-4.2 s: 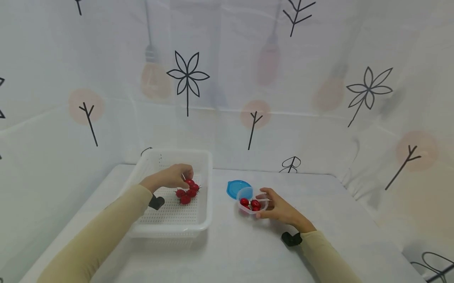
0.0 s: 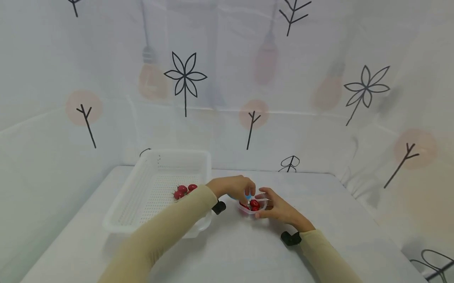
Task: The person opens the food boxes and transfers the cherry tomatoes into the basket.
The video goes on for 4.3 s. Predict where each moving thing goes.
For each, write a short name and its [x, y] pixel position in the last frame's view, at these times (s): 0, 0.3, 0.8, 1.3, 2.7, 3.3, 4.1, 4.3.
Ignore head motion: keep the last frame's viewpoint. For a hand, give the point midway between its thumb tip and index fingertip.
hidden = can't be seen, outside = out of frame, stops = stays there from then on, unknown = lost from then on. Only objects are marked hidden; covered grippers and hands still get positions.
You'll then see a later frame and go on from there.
left hand: [256, 202] [257, 204] [258, 205] [261, 205] [262, 209] [262, 208] [262, 211] [262, 207]

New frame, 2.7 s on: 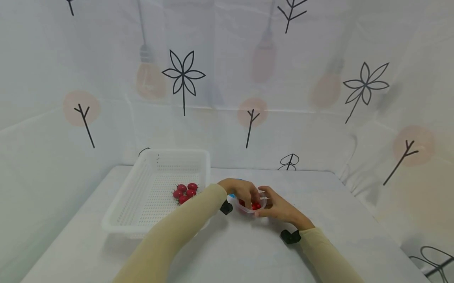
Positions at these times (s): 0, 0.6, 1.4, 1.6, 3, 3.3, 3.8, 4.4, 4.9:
red cherry tomato: [255, 203] [254, 204] [254, 204] [254, 201] [223, 177] [207, 173] [194, 177] stops
left hand: [261, 208] [261, 206] [261, 209] [261, 205] [231, 179] [215, 177] [201, 179] [198, 178] [201, 181]

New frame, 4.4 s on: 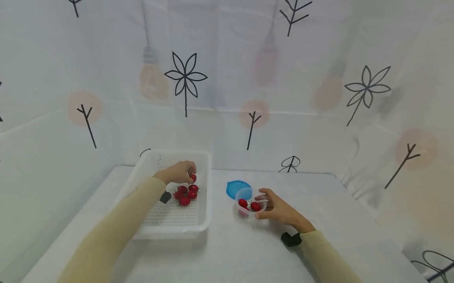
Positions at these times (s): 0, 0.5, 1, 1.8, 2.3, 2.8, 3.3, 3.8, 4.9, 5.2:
left hand: [199, 179] [202, 182] [201, 181] [219, 174] [237, 178] [251, 188] [259, 199] [259, 205] stops

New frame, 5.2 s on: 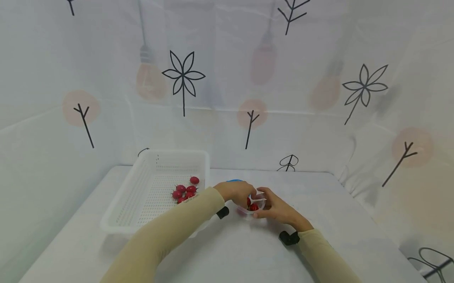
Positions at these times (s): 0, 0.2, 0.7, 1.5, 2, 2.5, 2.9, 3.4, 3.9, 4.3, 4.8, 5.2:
red cherry tomato: [248, 202] [249, 202] [250, 204] [249, 204] [249, 203] [249, 197] [241, 186] [217, 179] [197, 180] [185, 180] [182, 180] [187, 182]
left hand: [257, 205] [256, 206] [255, 207] [255, 207] [255, 207] [255, 201] [249, 189] [225, 182] [203, 183] [191, 183] [189, 182] [192, 184]

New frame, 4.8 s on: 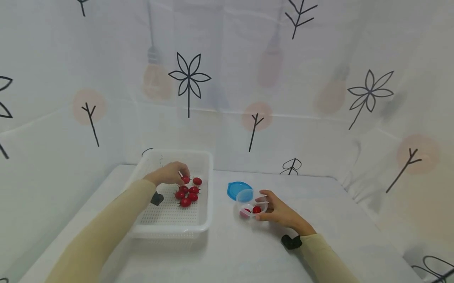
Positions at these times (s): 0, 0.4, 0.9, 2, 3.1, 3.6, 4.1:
left hand: [192, 182] [195, 184] [195, 185] [223, 177] [260, 200] [262, 207] [262, 207]

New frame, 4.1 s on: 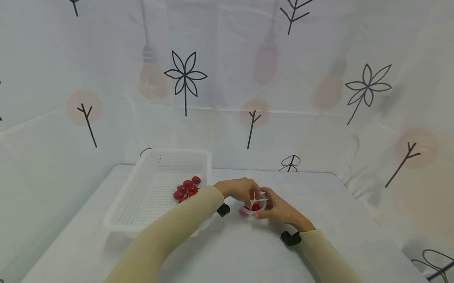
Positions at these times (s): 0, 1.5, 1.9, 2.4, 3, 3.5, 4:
red cherry tomato: [256, 207] [254, 207] [254, 207] [255, 207] [251, 191] [237, 183] [211, 175]
left hand: [261, 205] [259, 211] [260, 212] [260, 210] [258, 195] [245, 187] [219, 177]

